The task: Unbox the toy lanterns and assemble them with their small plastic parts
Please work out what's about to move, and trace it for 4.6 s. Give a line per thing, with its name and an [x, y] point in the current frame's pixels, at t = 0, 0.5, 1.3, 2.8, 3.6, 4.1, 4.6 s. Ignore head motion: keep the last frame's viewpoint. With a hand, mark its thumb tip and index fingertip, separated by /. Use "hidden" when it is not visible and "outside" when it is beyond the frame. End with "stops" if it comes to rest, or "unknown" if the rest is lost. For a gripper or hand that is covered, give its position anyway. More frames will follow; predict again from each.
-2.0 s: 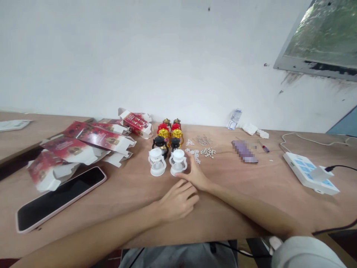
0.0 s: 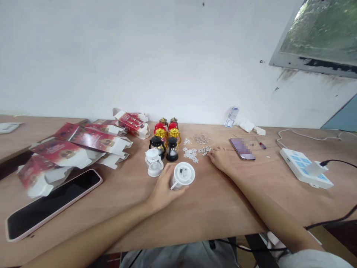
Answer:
right hand: [209, 154]/[208, 156] [200, 160]/[198, 162] [209, 153]/[209, 153] [208, 151]/[206, 152] [205, 155]/[205, 156] [189, 173]/[189, 174] [188, 175]/[185, 175]

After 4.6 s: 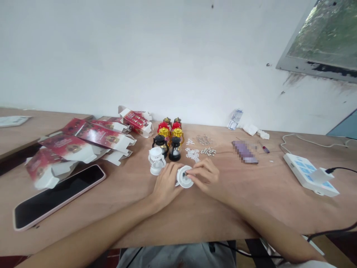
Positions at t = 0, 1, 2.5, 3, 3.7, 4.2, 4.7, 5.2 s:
small white battery cover: hidden hidden hidden hidden hidden [189, 163] [185, 174] [184, 175]

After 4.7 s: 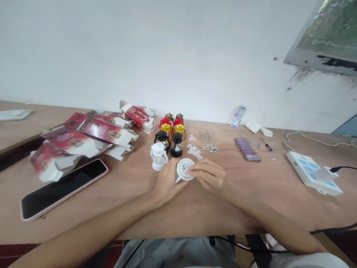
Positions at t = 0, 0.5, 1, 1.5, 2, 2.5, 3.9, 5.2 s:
white toy lantern: [185, 170] [185, 172] [187, 175] [187, 173] [188, 176] [190, 178] [189, 174] [190, 174]
small white battery cover: [187, 170] [187, 171] [189, 174] [188, 172] [190, 175] stops
left hand: [186, 176]/[184, 166] [188, 177]/[185, 166] [188, 180]/[186, 169] [189, 177]/[186, 171] [189, 178]/[187, 171] [189, 183]/[187, 173] [189, 179]/[187, 170] [187, 179]/[185, 171]
right hand: [196, 173]/[188, 177] [193, 177]/[187, 180] [186, 179]/[191, 162] [189, 178]/[187, 173] [189, 177]/[189, 175] [210, 137]/[208, 138] [199, 170]/[195, 170] [198, 169]/[195, 171]

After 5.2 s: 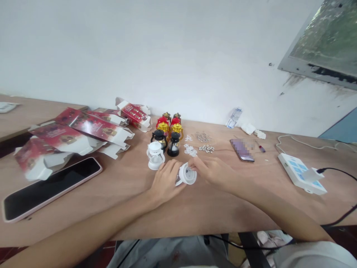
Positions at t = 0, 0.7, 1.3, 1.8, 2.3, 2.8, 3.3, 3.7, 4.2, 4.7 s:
white toy lantern: [187, 174] [187, 173] [185, 177] [197, 156] [184, 165] stops
left hand: [184, 179]/[182, 171] [184, 179]/[182, 171] [182, 178]/[185, 168] [187, 177]/[182, 160] [189, 172]/[184, 162] [189, 174]/[185, 162] [188, 171]/[184, 162] stops
right hand: [195, 169]/[192, 171] [194, 169]/[192, 170] [189, 176]/[186, 171] [206, 158]/[207, 159] [202, 139]/[200, 142] [206, 134]/[205, 137] [219, 128]/[219, 131] [215, 134]/[214, 136] [215, 137]/[216, 138] [214, 140]/[218, 141]

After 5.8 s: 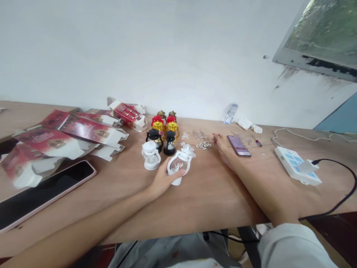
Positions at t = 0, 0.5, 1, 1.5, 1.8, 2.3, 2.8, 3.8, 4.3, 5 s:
white toy lantern: [180, 164] [181, 164] [182, 164] [183, 165] [182, 166] [183, 169] [179, 163] [191, 163] [196, 161] [198, 163]
red cardboard lantern box: [51, 142] [51, 142] [51, 142] [51, 142] [51, 142] [51, 142] [51, 142] [51, 142] [93, 124] [160, 95]
left hand: [185, 170]/[181, 159] [185, 169]/[183, 159] [186, 171]/[183, 157] [187, 173]/[183, 162] [187, 174]/[183, 163] [188, 177]/[184, 165] [184, 169]/[180, 159] [85, 158]/[101, 146] unknown
right hand: [213, 130]/[213, 135] [195, 141]/[194, 145] [191, 141]/[192, 146] [191, 144]/[191, 148] [191, 144]/[190, 148] [192, 147]/[192, 152] [196, 151]/[194, 155] [189, 170]/[190, 156] [194, 168]/[195, 152] [188, 103]/[190, 80]

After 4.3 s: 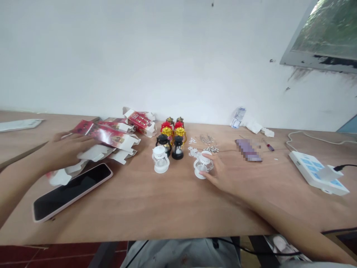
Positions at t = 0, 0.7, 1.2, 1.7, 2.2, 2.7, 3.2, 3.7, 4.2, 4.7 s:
red cardboard lantern box: [115, 131] [169, 105] [177, 110] [185, 128] [189, 113] [187, 116] [185, 115] [183, 121] [180, 115] [170, 107]
right hand: [202, 172]/[203, 156] [194, 111]/[195, 91] [199, 117]/[190, 111] [201, 117]/[197, 115] [198, 118]/[201, 110] [195, 117]/[192, 108] [205, 107]/[194, 99] [193, 120]/[194, 109] [184, 136]/[183, 109] [184, 151]/[174, 143]

